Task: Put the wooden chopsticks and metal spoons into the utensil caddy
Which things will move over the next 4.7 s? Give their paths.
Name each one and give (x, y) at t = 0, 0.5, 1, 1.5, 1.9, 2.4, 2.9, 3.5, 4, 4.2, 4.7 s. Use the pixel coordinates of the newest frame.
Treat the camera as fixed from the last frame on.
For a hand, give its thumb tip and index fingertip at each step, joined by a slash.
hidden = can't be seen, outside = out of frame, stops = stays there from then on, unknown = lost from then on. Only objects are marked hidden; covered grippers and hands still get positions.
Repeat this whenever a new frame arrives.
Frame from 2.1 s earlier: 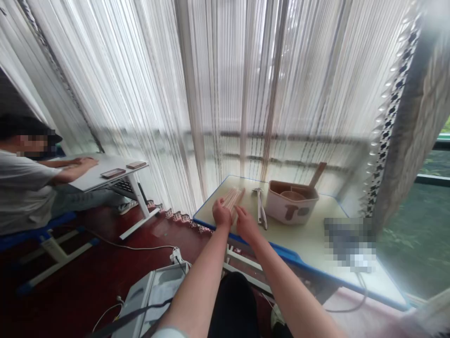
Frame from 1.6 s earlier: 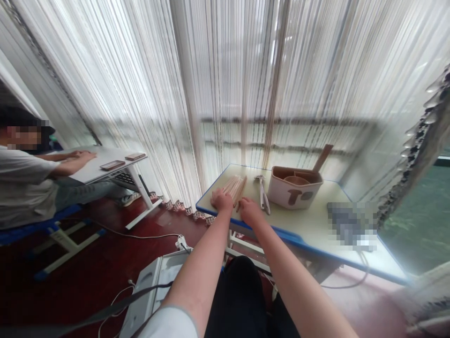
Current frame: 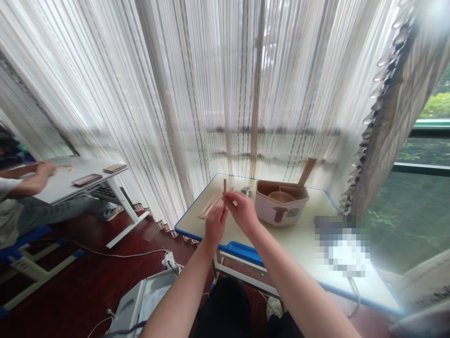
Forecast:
wooden chopstick: (225, 196) (215, 186) (233, 174) (300, 147) (316, 147) (312, 157) (312, 163) (307, 173) (306, 177) hidden hidden
left hand: (226, 211)/(227, 208) (222, 209)/(223, 207) (236, 192)/(237, 190) (297, 173)/(299, 173) (304, 172)/(305, 173) (302, 178)/(305, 179) (302, 181)/(303, 182) (300, 181)/(301, 182) (291, 177)/(291, 173) (251, 180)/(249, 174) (225, 215)/(223, 214)
right hand: (225, 199)/(222, 196) (216, 193)/(215, 194) (236, 177)/(234, 177) (302, 153)/(300, 149) (313, 151)/(312, 150) (313, 158)/(311, 159) (314, 154)/(312, 154) (311, 159)/(309, 157) (310, 156)/(309, 153) (291, 156)/(290, 149) (246, 223)/(242, 216)

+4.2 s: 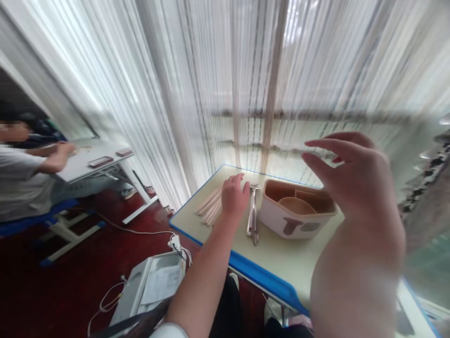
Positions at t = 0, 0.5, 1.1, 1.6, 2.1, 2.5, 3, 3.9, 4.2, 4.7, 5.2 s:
wooden chopstick: (223, 208) (223, 208) (220, 207) (215, 205) (240, 202) (240, 232) (238, 237) (248, 234) (274, 216) (363, 142) (358, 139)
left hand: (251, 181)/(249, 173) (218, 218)/(216, 216) (209, 218)/(212, 215) (204, 214)/(207, 212) (217, 218)/(219, 216) (227, 231)/(229, 228) (231, 236)/(232, 229) (224, 216)/(227, 210) (268, 192)/(268, 180) (370, 107)/(367, 104) (389, 113)/(386, 108)
right hand: (312, 153)/(311, 142) (237, 238)/(234, 228) (250, 241)/(252, 231) (252, 240)/(253, 230) (253, 241)/(253, 230) (252, 244)/(247, 231) (250, 244)/(244, 234) (256, 245)/(250, 231) (277, 227)/(272, 216) (347, 162)/(341, 157) (344, 151)/(338, 148)

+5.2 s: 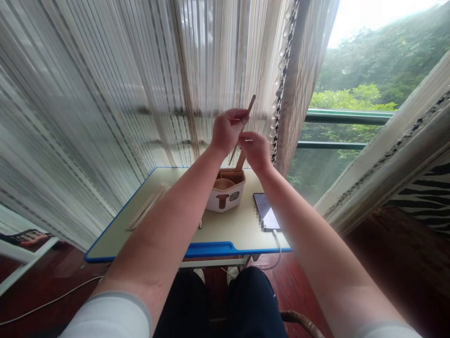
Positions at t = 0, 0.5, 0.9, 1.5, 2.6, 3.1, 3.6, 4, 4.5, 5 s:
wooden chopstick: (242, 130) (244, 126) (241, 139) (239, 153) (241, 163) (241, 163) (238, 163) hidden hidden hidden
left hand: (248, 114)/(249, 111) (250, 111)/(252, 108) (246, 128)/(247, 124) (239, 153)/(240, 151) (244, 161)/(244, 160) (244, 162)/(244, 162) (210, 156)/(209, 151) (144, 191)/(144, 185) (144, 213)/(144, 205) (146, 215)/(149, 208)
right hand: (239, 138)/(237, 137) (241, 138)/(239, 136) (240, 149)/(237, 148) (250, 138)/(246, 134) (248, 147)/(247, 145) (248, 146)/(246, 146) (245, 143)/(243, 138) (178, 193)/(171, 187) (165, 228)/(156, 222) (165, 230)/(161, 230)

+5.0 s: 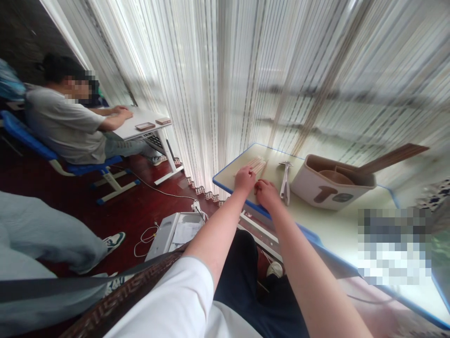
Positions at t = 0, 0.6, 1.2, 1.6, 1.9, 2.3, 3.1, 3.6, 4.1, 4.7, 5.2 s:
wooden chopstick: (262, 175) (261, 176) (301, 148) (384, 105) (417, 111) (439, 118) (394, 147) (393, 153) (392, 157) (382, 158) hidden
left hand: (252, 172)/(254, 168) (255, 176)/(260, 168) (295, 154)/(296, 151) (351, 131)/(354, 128) (388, 131)/(391, 128) (394, 142)/(400, 139) (369, 161)/(370, 161) (376, 160)/(374, 163) (369, 165)/(368, 167) (284, 147)/(284, 145) (278, 169)/(278, 166)
right hand: (260, 190)/(256, 188) (265, 185)/(260, 180) (313, 148)/(308, 140) (414, 87)/(405, 80) outside outside (422, 136)/(410, 129) (418, 139)/(407, 138) (413, 142)/(402, 140) (316, 161)/(310, 151) (282, 189)/(283, 183)

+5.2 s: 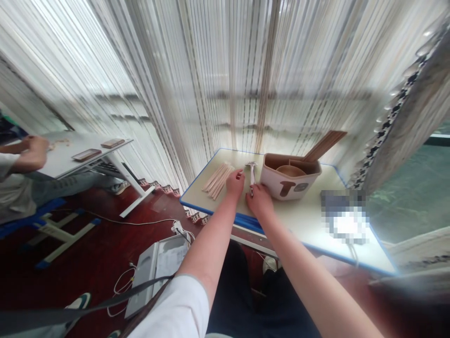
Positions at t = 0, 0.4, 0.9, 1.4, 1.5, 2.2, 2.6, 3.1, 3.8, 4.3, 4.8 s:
left hand: (243, 174)/(243, 171) (241, 175)/(241, 172) (248, 175)/(247, 173) (253, 177)/(253, 177) (254, 177)/(253, 177) (252, 173)/(250, 177) (247, 176)/(246, 179) (244, 177)/(242, 179) (244, 175)/(242, 177) (245, 169)/(242, 168) (252, 157)/(253, 161)
right hand: (250, 193)/(250, 187) (253, 194)/(252, 192) (256, 193)/(254, 190) (257, 193)/(254, 189) (257, 193)/(255, 189) (255, 193)/(251, 187) (252, 194)/(247, 192) (256, 192)/(256, 190) (258, 191)/(256, 195) (261, 191)/(258, 194) (256, 190)/(253, 186)

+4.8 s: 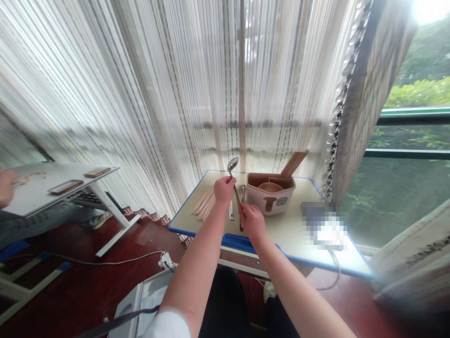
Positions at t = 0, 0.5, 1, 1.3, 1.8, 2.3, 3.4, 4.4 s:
long metal spoon: (236, 192) (270, 164) (296, 158) (292, 166) (287, 174) (291, 179) (296, 183) (297, 183)
left hand: (235, 178)/(236, 181) (283, 146)/(280, 146) (323, 143)/(319, 141) (314, 155)/(311, 153) (305, 172)/(303, 169) (305, 181)/(304, 179) (262, 169)/(262, 165) (231, 197)/(231, 191)
right hand: (242, 208)/(239, 204) (270, 186)/(269, 180) (296, 175)/(293, 168) (293, 181)/(291, 175) (314, 176)/(315, 168) (324, 173)/(330, 161) (322, 174)/(335, 162) (243, 212)/(244, 208)

